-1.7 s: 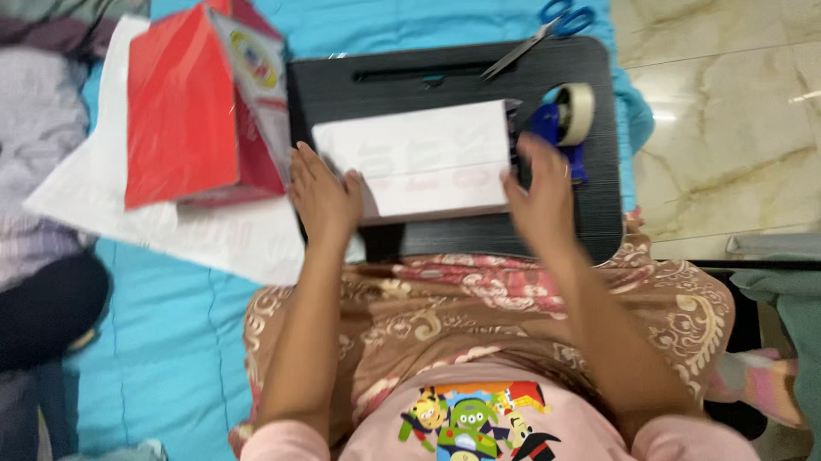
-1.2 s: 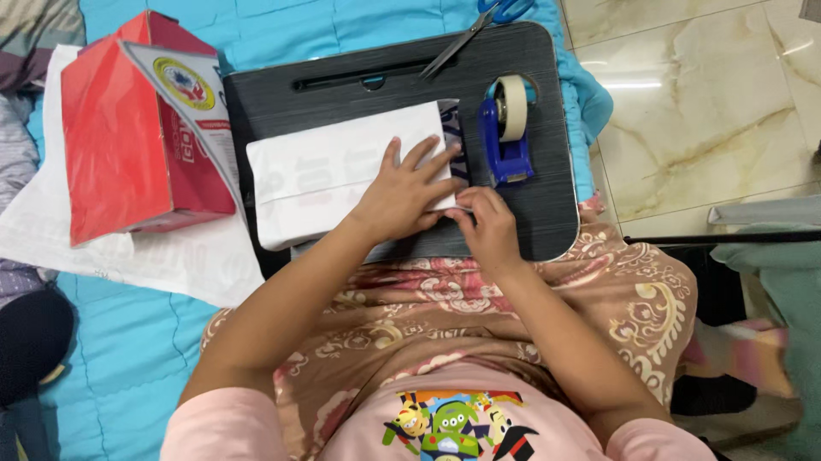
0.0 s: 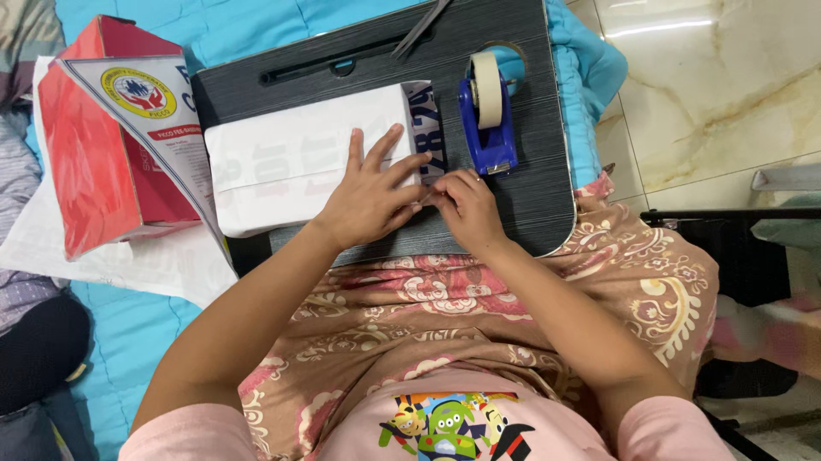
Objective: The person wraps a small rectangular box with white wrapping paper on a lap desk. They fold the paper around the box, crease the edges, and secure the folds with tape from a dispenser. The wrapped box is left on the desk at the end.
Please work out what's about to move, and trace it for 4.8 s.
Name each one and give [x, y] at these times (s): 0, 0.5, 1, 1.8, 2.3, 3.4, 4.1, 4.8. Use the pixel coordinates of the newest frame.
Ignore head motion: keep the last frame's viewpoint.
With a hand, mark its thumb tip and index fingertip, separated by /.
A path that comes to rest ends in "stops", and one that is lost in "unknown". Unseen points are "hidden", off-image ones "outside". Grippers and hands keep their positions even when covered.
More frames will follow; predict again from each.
box wrapped in white paper: [314, 160] [310, 158] [319, 155] [369, 131] [346, 208] [306, 190] [306, 174] [317, 192]
left hand: [417, 208]/[419, 193] [412, 214]/[417, 202] [389, 151]/[360, 87] [373, 194]/[275, 157] [363, 250]/[289, 236] [328, 202]/[272, 73] [306, 182]/[285, 83] [302, 177]/[310, 143]
right hand: [431, 197]/[436, 191] [425, 193]/[433, 184] [407, 217]/[401, 215] [414, 192]/[429, 148] [408, 245]/[408, 167] [360, 193]/[365, 130] [355, 175]/[367, 130] [352, 186]/[364, 143]

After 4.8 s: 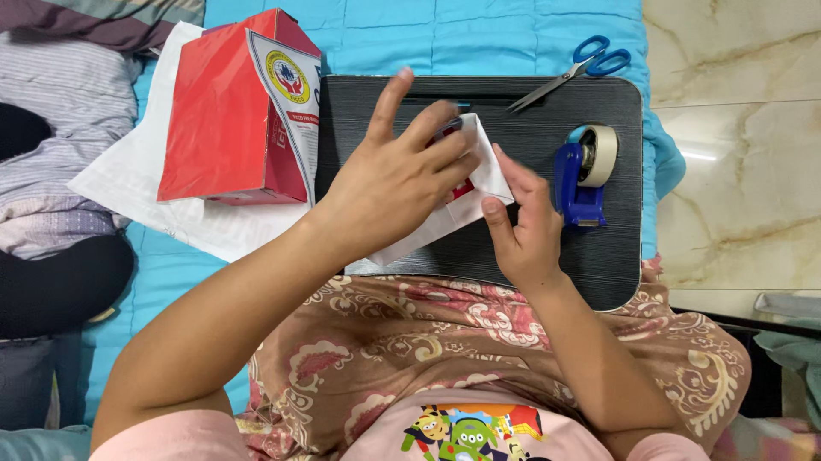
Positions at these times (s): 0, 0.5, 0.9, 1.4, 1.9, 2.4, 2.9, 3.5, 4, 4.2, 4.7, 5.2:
box wrapped in white paper: [452, 199] [407, 177] [394, 176] [406, 197] [404, 179] [404, 174] [402, 159] [400, 165] [387, 164] [386, 163] [389, 159] [392, 155]
blue tape dispenser: [585, 177] [585, 177] [585, 177] [585, 177] [585, 177] [585, 177] [585, 177] [585, 177] [585, 177] [585, 177] [583, 178] [551, 173]
left hand: [447, 182]/[463, 156] [437, 240]/[455, 193] [436, 233]/[429, 173] [444, 252]/[436, 176] [444, 234]/[455, 193] [445, 228]/[452, 193] [445, 220]/[452, 180] [444, 225]/[456, 193] [432, 223]/[445, 192] [431, 226]/[443, 193] [438, 222]/[448, 191] [436, 220]/[449, 187]
right hand: [488, 201]/[503, 169] [472, 207]/[479, 183] [455, 222]/[460, 205] [465, 249]/[470, 232] [468, 242]/[474, 225] [473, 204]/[472, 174] [476, 225]/[470, 178] [519, 265]/[510, 217] [589, 199]/[591, 200] [587, 199]/[587, 205] [584, 212]/[584, 204] [546, 205]/[539, 210]

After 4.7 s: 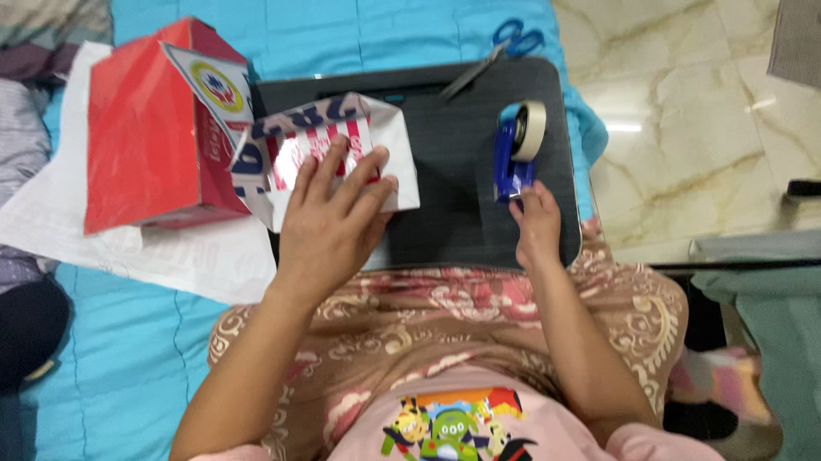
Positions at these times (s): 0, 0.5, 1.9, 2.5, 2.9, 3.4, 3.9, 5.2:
box wrapped in white paper: [327, 156] [330, 152] [342, 163] [352, 173] [361, 170] [364, 163] [366, 176] [369, 164]
blue tape dispenser: [517, 152] [486, 152] [427, 135] stops
left hand: [387, 212]/[390, 181] [384, 211]/[390, 177] [396, 212]/[401, 186] [406, 224]/[403, 194] [409, 220]/[410, 191] [410, 220]/[413, 193] [404, 234]/[413, 206] [345, 233]/[288, 171]
right hand: [527, 187]/[526, 180] [492, 185]/[486, 190] [490, 201]/[497, 199] [422, 177]/[441, 152] [423, 163]/[451, 152] [419, 161]/[455, 148] [417, 187]/[453, 136] [413, 150]/[441, 117]

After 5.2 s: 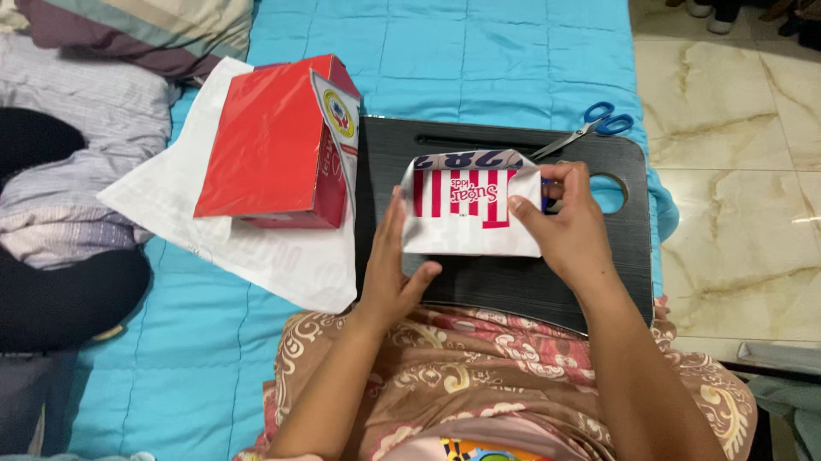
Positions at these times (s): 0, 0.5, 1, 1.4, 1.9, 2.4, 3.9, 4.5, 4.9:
box wrapped in white paper: [472, 205] [488, 223] [507, 223] [498, 218] [501, 217] [497, 209] [488, 201] [487, 198] [481, 196]
left hand: [440, 262]/[403, 197] [451, 291]/[416, 225] [478, 274]/[455, 209] [495, 272]/[455, 204] [460, 247]/[457, 207] [480, 265]/[456, 199] [456, 224]/[450, 189] [455, 257]/[458, 257] [459, 260]/[459, 259]
right hand: [512, 199]/[542, 175] [530, 191]/[532, 154] [474, 300]/[505, 278] [511, 266]/[527, 261] [480, 302]/[497, 267] [504, 269]/[521, 267] [474, 287]/[479, 247] [480, 280]/[484, 255] [472, 279]/[482, 254]

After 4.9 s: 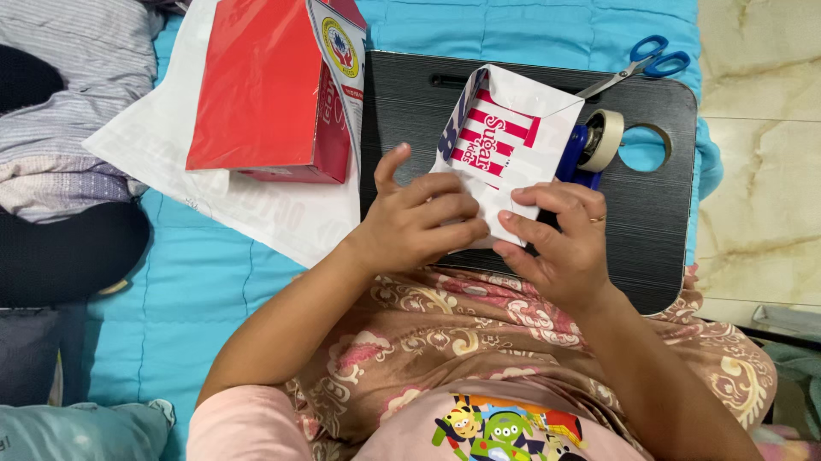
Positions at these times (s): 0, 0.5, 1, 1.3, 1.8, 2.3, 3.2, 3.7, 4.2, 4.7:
box wrapped in white paper: [507, 151] [504, 155] [499, 152] [517, 158] [513, 154] [510, 159] [506, 158] [522, 159] [508, 164] [519, 161]
left hand: [477, 225]/[477, 224] [449, 218]/[439, 205] [483, 198]/[436, 117] [467, 192]/[473, 143] [483, 199]/[458, 143] [473, 202]/[458, 182] [470, 197]/[465, 185] [487, 207]/[476, 179] [502, 212]/[485, 166] [516, 217]/[493, 165]
right hand: [490, 246]/[503, 219] [506, 245]/[514, 221] [503, 233]/[512, 213] [466, 264]/[482, 230] [495, 269]/[517, 219] [574, 184]/[570, 186] [560, 205]/[564, 217] [592, 210]/[598, 203] [524, 180]/[535, 99] [513, 183]/[517, 111]

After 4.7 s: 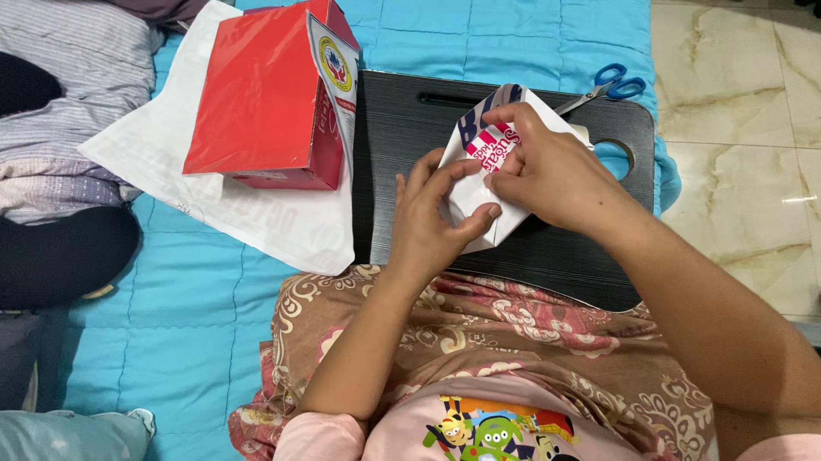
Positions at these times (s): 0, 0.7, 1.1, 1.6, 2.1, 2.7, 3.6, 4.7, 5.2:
box wrapped in white paper: [498, 164] [497, 158] [503, 162] [500, 169] [503, 180] [509, 191] [495, 186] [490, 177] [493, 179]
left hand: [496, 216]/[475, 168] [488, 206]/[464, 154] [487, 203]/[464, 149] [478, 211]/[431, 125] [467, 219]/[465, 182] [497, 283]/[487, 182] [490, 257]/[481, 187] [470, 239]/[455, 185] [474, 242]/[457, 187]
right hand: [493, 183]/[495, 120] [518, 195]/[480, 170] [535, 214]/[489, 180] [512, 225]/[506, 193] [535, 146]/[517, 137] [537, 160]/[520, 141] [525, 167]/[515, 155] [548, 193]/[544, 201] [543, 208]/[545, 219]

